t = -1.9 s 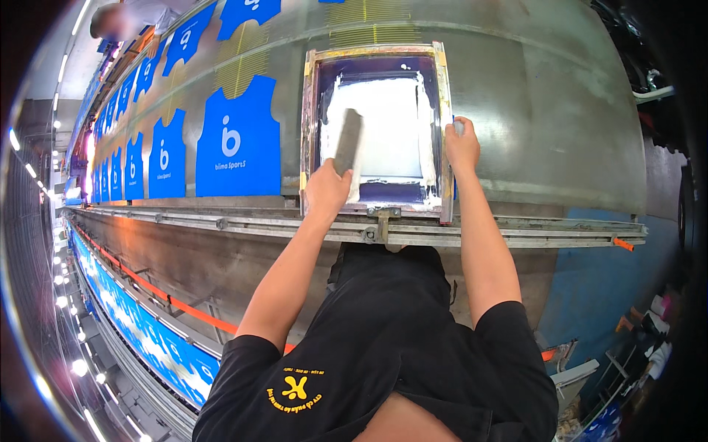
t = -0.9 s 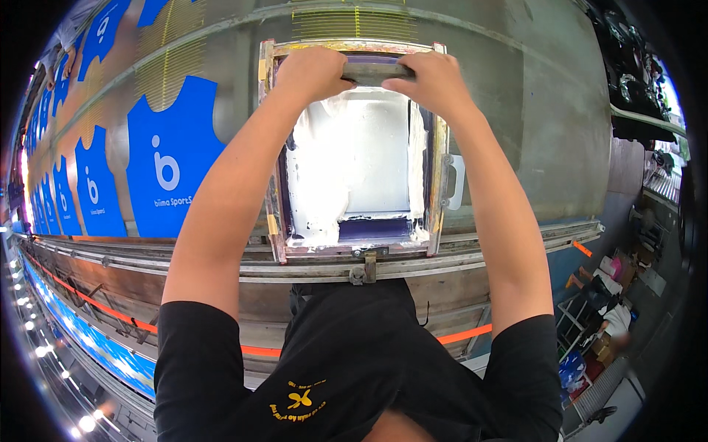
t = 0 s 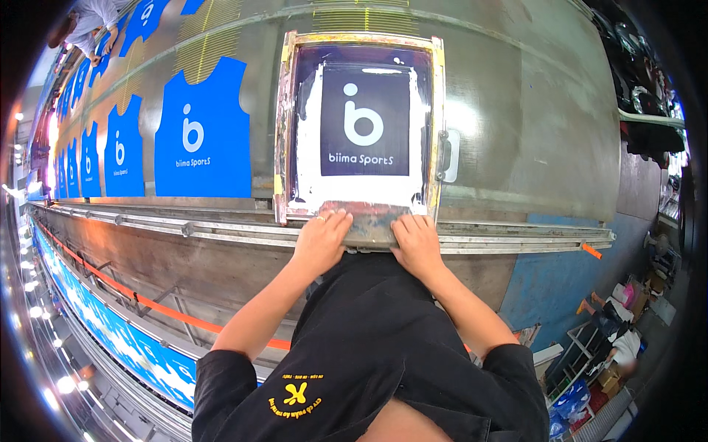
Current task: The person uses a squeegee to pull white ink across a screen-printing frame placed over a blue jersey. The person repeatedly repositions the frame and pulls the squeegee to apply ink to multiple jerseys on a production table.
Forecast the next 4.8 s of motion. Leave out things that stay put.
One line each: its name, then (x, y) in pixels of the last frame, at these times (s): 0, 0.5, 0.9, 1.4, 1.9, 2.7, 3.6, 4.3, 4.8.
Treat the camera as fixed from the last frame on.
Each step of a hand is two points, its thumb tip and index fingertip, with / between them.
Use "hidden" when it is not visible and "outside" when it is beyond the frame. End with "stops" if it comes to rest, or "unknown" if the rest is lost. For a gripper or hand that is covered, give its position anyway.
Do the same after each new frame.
grey squeegee: (365, 221) (372, 66) (370, 164) (374, 68) (363, 190) (391, 69) (264, 201) (199, 138) (211, 81)
screen-printing frame: (362, 127) (362, 127) (362, 127) (362, 127) (362, 127) (383, 139) (272, 124) (231, 140) (208, 137)
left hand: (338, 240)/(347, 215) (357, 81)/(344, 70) (350, 167)/(341, 158) (358, 81)/(345, 72) (348, 204)/(335, 190) (376, 85)/(365, 73) (241, 216)/(253, 194) (182, 148)/(187, 140) (193, 96)/(192, 90)
right hand: (395, 244)/(394, 225) (392, 81)/(408, 73) (394, 168)/(401, 156) (391, 84)/(409, 76) (377, 203)/(396, 190) (466, 150)/(469, 151) (361, 115)/(368, 114) (271, 135)/(283, 135) (215, 87)/(230, 70)

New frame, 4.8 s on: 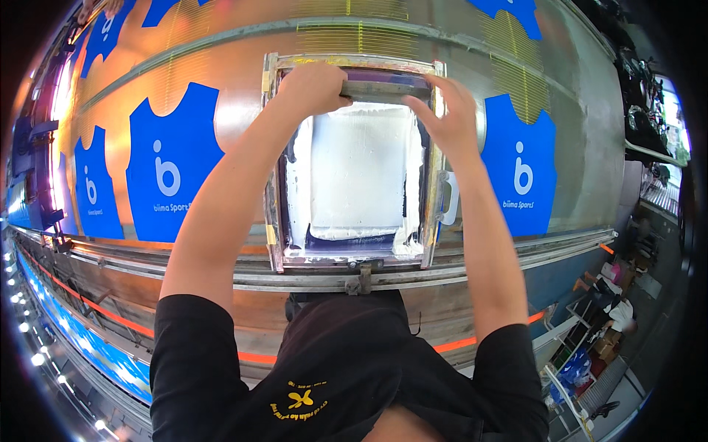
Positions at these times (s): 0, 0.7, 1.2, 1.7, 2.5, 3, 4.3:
grey squeegee: (378, 91) (361, 242) (370, 135) (362, 220) (365, 217) (357, 222) (361, 223)
left hand: (345, 103)/(334, 92) (333, 260)/(342, 235) (349, 156)/(332, 140) (338, 224)/(334, 211) (345, 222)/(335, 211) (223, 284)/(220, 271) (355, 245)/(337, 222)
right hand: (414, 107)/(432, 93) (389, 256)/(392, 248) (394, 154)/(406, 138) (386, 221)/(394, 207) (385, 220)/(396, 209) (387, 230)/(399, 219) (372, 236)/(386, 218)

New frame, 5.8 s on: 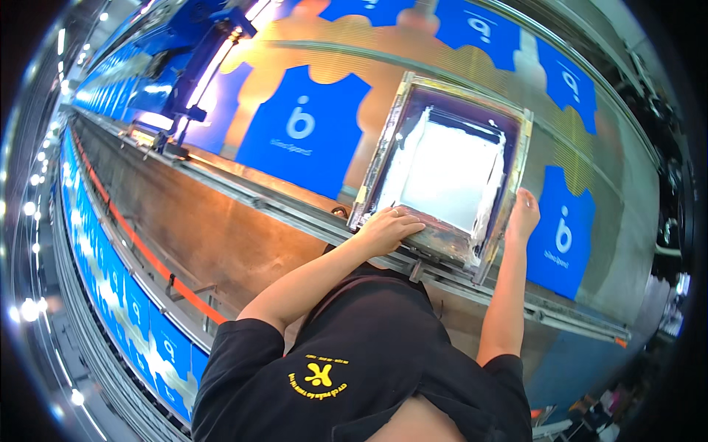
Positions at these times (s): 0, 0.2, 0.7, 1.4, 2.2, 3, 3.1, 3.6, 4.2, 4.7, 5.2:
grey squeegee: (433, 234) (369, 202) (298, 165) (341, 86) (300, 165) (340, 81) (332, 101) (327, 106) (294, 167) (305, 164) (340, 86)
screen-printing frame: (445, 175) (383, 143) (324, 130) (324, 130) (324, 130) (324, 130) (324, 130) (324, 130) (324, 130) (324, 130) (336, 137)
left hand: (398, 239)/(419, 227) (335, 204)/(356, 190) (274, 167)/(288, 156) (322, 89)/(323, 84) (283, 169)/(292, 160) (328, 89)/(324, 83) (318, 107)/(314, 100) (316, 113)/(312, 106) (283, 165)/(280, 156) (292, 170)/(291, 160) (323, 92)/(328, 85)
right hand: (516, 191)/(516, 192) (460, 162)/(462, 163) (382, 142)/(389, 146) (377, 144)/(389, 150) (310, 175)/(315, 167) (346, 90)/(362, 85) (339, 111)/(353, 106) (331, 116)/(348, 109) (305, 175)/(314, 167) (315, 170)/(333, 173) (385, 148)/(396, 155)

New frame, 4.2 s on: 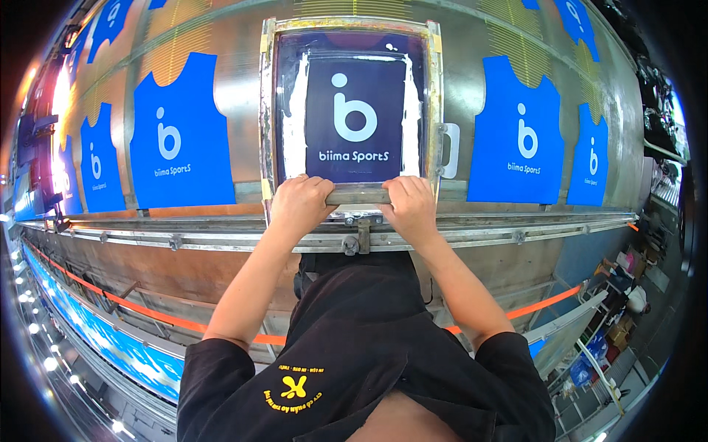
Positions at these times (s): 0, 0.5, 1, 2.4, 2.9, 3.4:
grey squeegee: (356, 196) (358, 179) (369, 54) (177, 201) (173, 83) (172, 92)
screen-printing frame: (351, 119) (351, 119) (359, 118) (192, 133) (194, 136) (173, 141)
left hand: (336, 198)/(324, 187) (348, 198)/(331, 180) (345, 69)/(342, 55) (161, 212)/(168, 195) (157, 96)/(160, 88) (163, 104)/(159, 99)
right hand: (376, 200)/(387, 186) (377, 183)/(395, 175) (449, 126)/(453, 126) (244, 122)/(256, 116) (242, 130)/(257, 125) (182, 97)/(192, 83)

